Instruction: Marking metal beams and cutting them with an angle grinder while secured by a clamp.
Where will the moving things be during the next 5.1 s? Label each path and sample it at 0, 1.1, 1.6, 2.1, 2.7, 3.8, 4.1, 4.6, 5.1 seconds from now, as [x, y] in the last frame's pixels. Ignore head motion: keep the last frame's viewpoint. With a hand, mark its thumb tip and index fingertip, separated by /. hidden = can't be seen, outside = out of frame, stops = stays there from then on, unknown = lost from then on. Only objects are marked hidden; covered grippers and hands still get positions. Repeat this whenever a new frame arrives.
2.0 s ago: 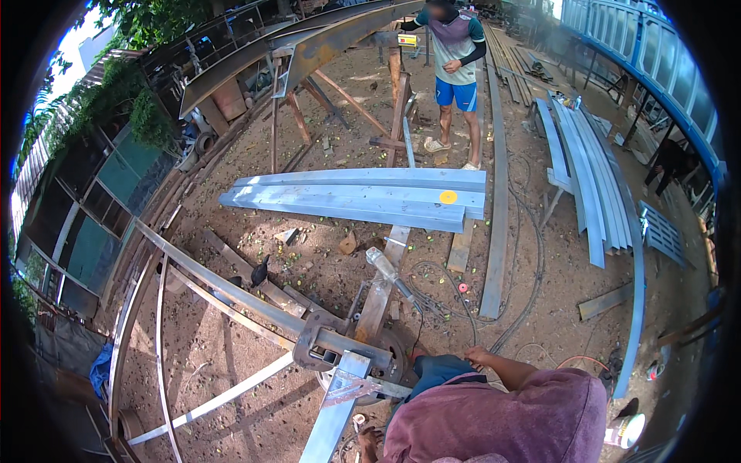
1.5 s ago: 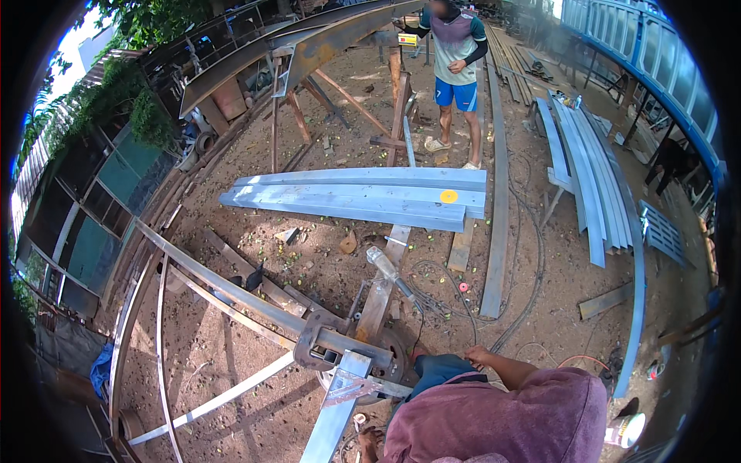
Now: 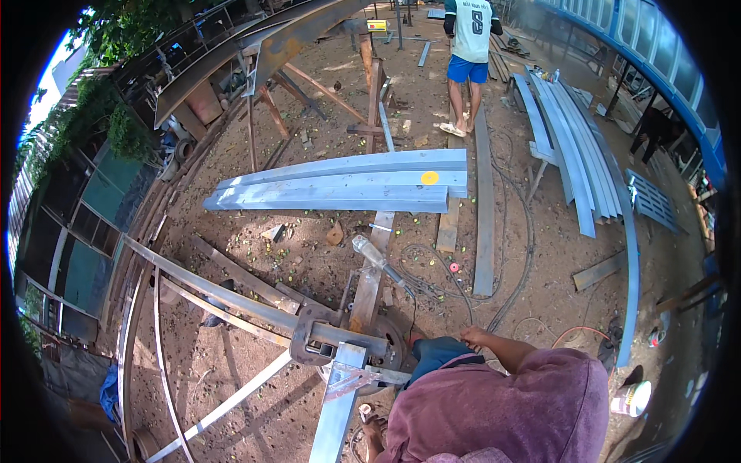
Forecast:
left hand: [377, 417]/[376, 411] [380, 419]/[380, 414] [377, 418]/[377, 414] [378, 416]/[378, 409] [380, 417]/[379, 412] [381, 416]/[381, 410] [383, 412]/[380, 406] [384, 409]/[381, 402] [340, 381]/[332, 372]
right hand: [460, 339]/[461, 342] [469, 350]/[464, 347] [460, 343]/[460, 344] [469, 353]/[464, 346] [469, 351]/[463, 348] [464, 344]/[461, 342] [470, 335]/[468, 337] [475, 330]/[473, 332] [478, 323]/[474, 325]

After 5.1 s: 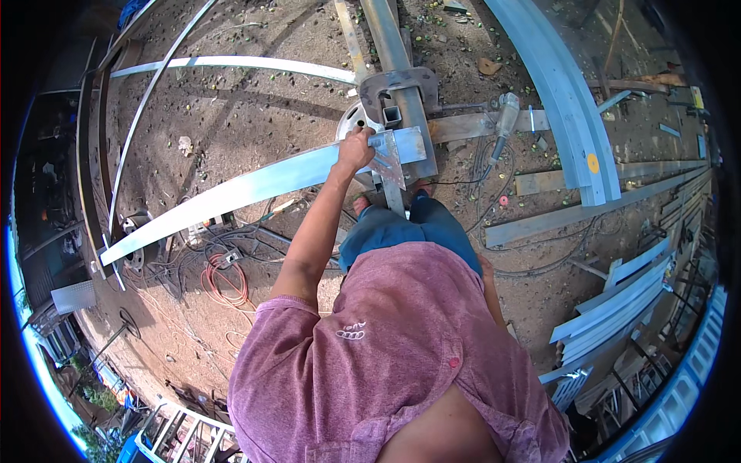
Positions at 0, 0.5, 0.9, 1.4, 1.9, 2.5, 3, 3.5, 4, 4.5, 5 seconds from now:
metal triangular speed square: [386, 159] [382, 157] [380, 157] [357, 162] [338, 161] [345, 164] stops
left hand: [370, 150]/[373, 135] [361, 154]/[361, 134] [359, 146]/[361, 132] [333, 144]/[339, 142] [363, 175]/[364, 157] [420, 224]/[433, 209] [417, 206]/[423, 191] [349, 198]/[352, 191] [347, 249]/[346, 247] [335, 212]/[337, 207] [341, 226]/[345, 223]

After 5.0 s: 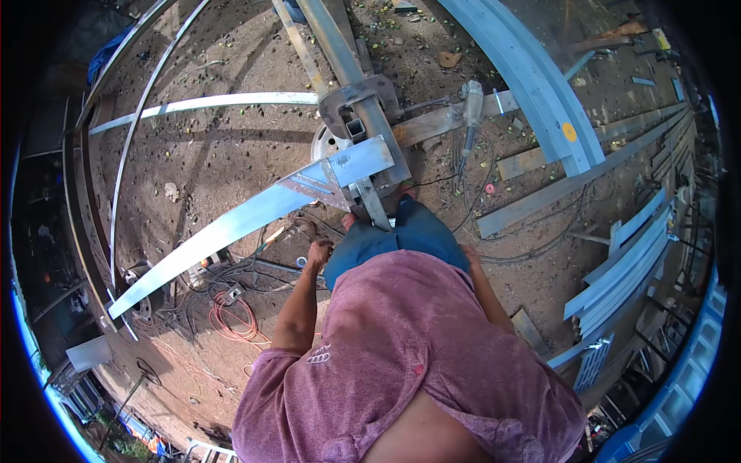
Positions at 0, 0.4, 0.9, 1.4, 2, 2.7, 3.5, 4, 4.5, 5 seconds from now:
tapered blue steel beam: [247, 218] [247, 218] [247, 218] [247, 218] [247, 218] [247, 218] [247, 218] [247, 218] [227, 234] [216, 236]
left hand: [330, 245]/[334, 241] [328, 237]/[331, 233] [333, 236]/[337, 232] [336, 237]/[337, 231] [339, 236]/[339, 230] [333, 236]/[335, 231] [335, 232]/[337, 226] [325, 220]/[328, 216] [310, 176]/[305, 171] [300, 202]/[292, 201]
right hand: [461, 248]/[457, 243] [456, 246]/[454, 242] [457, 248]/[454, 244] [457, 247]/[455, 243] [458, 247]/[456, 242] [454, 245]/[452, 244] [453, 243]/[450, 240] [465, 217]/[463, 215] [377, 179]/[370, 166] [344, 166]/[354, 162]

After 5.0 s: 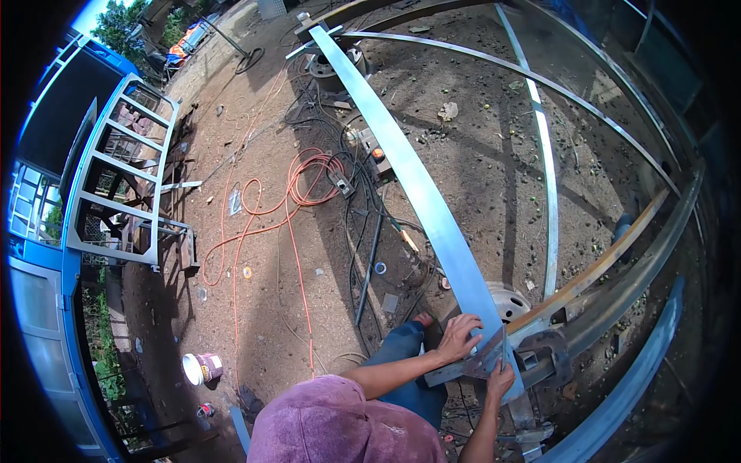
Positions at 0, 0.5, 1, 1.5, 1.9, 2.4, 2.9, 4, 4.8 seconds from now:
metal triangular speed square: [487, 354] [488, 326] [477, 314] [488, 307] [487, 305] [496, 294] [502, 301] [459, 423] [511, 387]
tapered blue steel beam: [426, 206] [413, 208] [421, 210] [426, 209] [418, 197] [414, 185] [424, 188] [455, 263] [455, 263]
thin metal scribe: [502, 360] [500, 338] [495, 321] hidden hidden hidden hidden [480, 408] hidden
left hand: [476, 334]/[476, 326] [458, 292]/[469, 295] [465, 296]/[476, 299] [460, 298]/[472, 299] [458, 295]/[476, 297] [467, 286]/[487, 286] [463, 293]/[475, 292] [478, 398]/[477, 391] [521, 362]/[522, 357]
right hand: [499, 360]/[501, 367] [503, 330]/[501, 326] [492, 318]/[496, 318] [500, 312]/[502, 317] [498, 312]/[500, 317] [502, 307]/[504, 312] [504, 311]/[505, 316] [486, 425]/[486, 418] [462, 415]/[465, 412]

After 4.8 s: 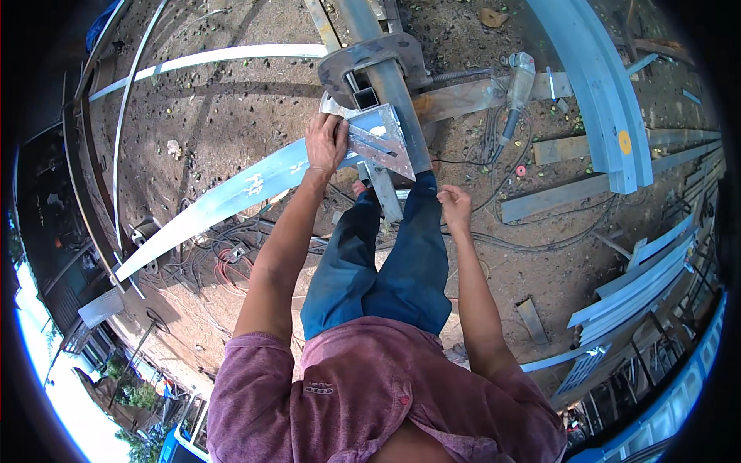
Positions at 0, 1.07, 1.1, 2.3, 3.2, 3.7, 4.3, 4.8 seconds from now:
right hand: [439, 191]/[438, 185] [413, 136]/[418, 127] [415, 136]/[419, 128] [395, 120]/[396, 117] [402, 147]/[403, 132] [404, 158]/[403, 145] stops

